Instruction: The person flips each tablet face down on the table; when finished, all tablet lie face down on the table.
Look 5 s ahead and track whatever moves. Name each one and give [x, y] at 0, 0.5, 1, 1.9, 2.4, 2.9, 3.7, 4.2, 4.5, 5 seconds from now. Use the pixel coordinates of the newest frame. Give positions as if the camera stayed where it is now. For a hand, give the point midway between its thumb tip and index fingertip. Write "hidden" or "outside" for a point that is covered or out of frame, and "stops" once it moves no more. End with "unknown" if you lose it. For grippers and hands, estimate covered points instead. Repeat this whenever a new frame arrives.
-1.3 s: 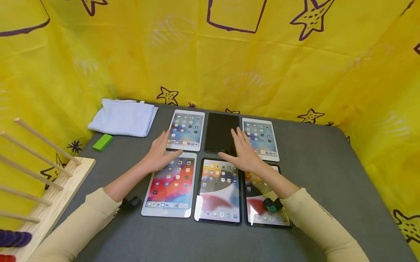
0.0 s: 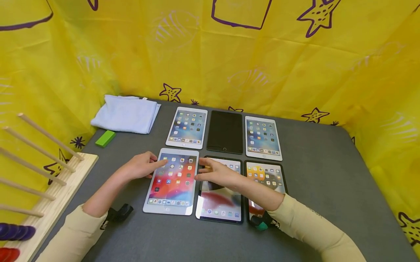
gold tablet with white bezel: [172, 180] [172, 180] [171, 180] [172, 174] [174, 172] [179, 172] [184, 173] [184, 173] [186, 172] [192, 172]
left hand: [157, 164] [156, 167] [154, 165] [158, 151] [164, 145] [179, 141] [187, 141] [188, 144] [183, 144] [190, 194]
right hand: [194, 169] [194, 169] [194, 170] [189, 175] [184, 175] [183, 174] [188, 134] [186, 133] [189, 134] [193, 135]

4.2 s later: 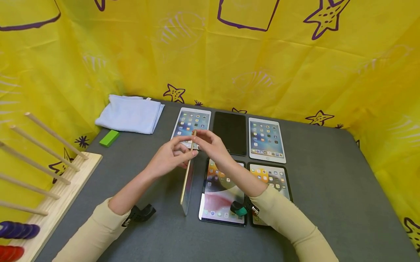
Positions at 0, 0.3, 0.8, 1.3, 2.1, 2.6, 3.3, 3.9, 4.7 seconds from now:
gold tablet with white bezel: [188, 174] [190, 173] [196, 173] [200, 174] [187, 177] [180, 178] stops
left hand: [192, 145] [187, 146] [194, 195] [201, 199] [199, 206] [194, 205] [193, 195] [193, 198] [205, 172]
right hand: [190, 134] [193, 135] [198, 136] [202, 137] [204, 147] [199, 154] [200, 157] [200, 158] [214, 153]

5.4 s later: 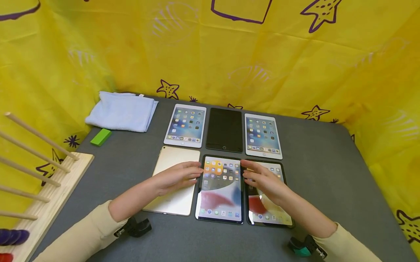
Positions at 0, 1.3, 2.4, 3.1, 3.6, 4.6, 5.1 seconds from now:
silver tablet with black bezel: [220, 188] [221, 187] [216, 182] [214, 179] [216, 178] [221, 178] [223, 179]
left hand: [198, 169] [195, 172] [196, 164] [207, 157] [214, 157] [222, 175] [228, 206]
right hand: [241, 169] [243, 172] [235, 173] [224, 172] [219, 167] [218, 142] [223, 142]

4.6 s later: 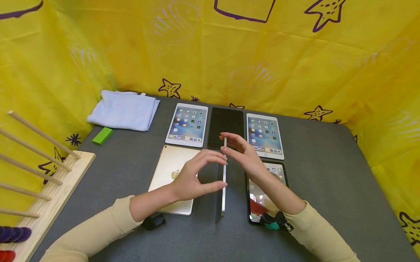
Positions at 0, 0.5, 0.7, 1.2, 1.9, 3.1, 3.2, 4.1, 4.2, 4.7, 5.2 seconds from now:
left hand: [223, 175] [230, 206] [232, 207] [238, 205] [239, 209] [229, 208] [229, 208] unknown
right hand: [219, 142] [224, 142] [226, 142] [234, 143] [241, 151] [239, 159] [239, 159] [238, 161] [238, 161] [238, 162] [243, 160]

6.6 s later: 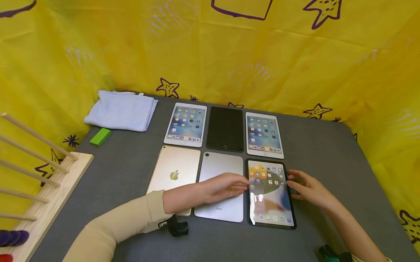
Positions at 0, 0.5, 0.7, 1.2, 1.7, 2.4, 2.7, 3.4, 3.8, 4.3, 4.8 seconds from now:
dark gray tablet with black bezel: [270, 193] [270, 192] [270, 192] [270, 192] [270, 192] [271, 193] [272, 193] [273, 194] [273, 191] [265, 188] [259, 186]
left hand: [248, 186] [245, 185] [245, 185] [246, 186] [246, 187] [247, 189] [249, 191] [249, 190] [248, 185] [250, 180] [254, 172]
right hand: [286, 178] [287, 178] [287, 180] [287, 179] [287, 179] [287, 179] [288, 179] [289, 179] [287, 178] [275, 178] [264, 178]

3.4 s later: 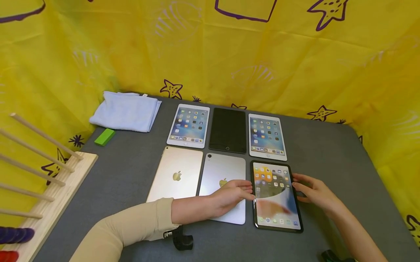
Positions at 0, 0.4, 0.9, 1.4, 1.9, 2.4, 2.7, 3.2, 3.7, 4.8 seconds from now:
dark gray tablet with black bezel: [276, 196] [276, 193] [268, 190] [261, 188] [268, 186] [270, 187] [270, 188] [271, 188] [273, 188] [280, 193]
left hand: [252, 192] [251, 187] [252, 182] [257, 174] [270, 176] [273, 176] [272, 177] [284, 202] [285, 219] [266, 215]
right hand: [292, 181] [290, 181] [278, 180] [267, 180] [266, 177] [269, 143] [263, 145] [266, 146] [270, 146] [289, 152]

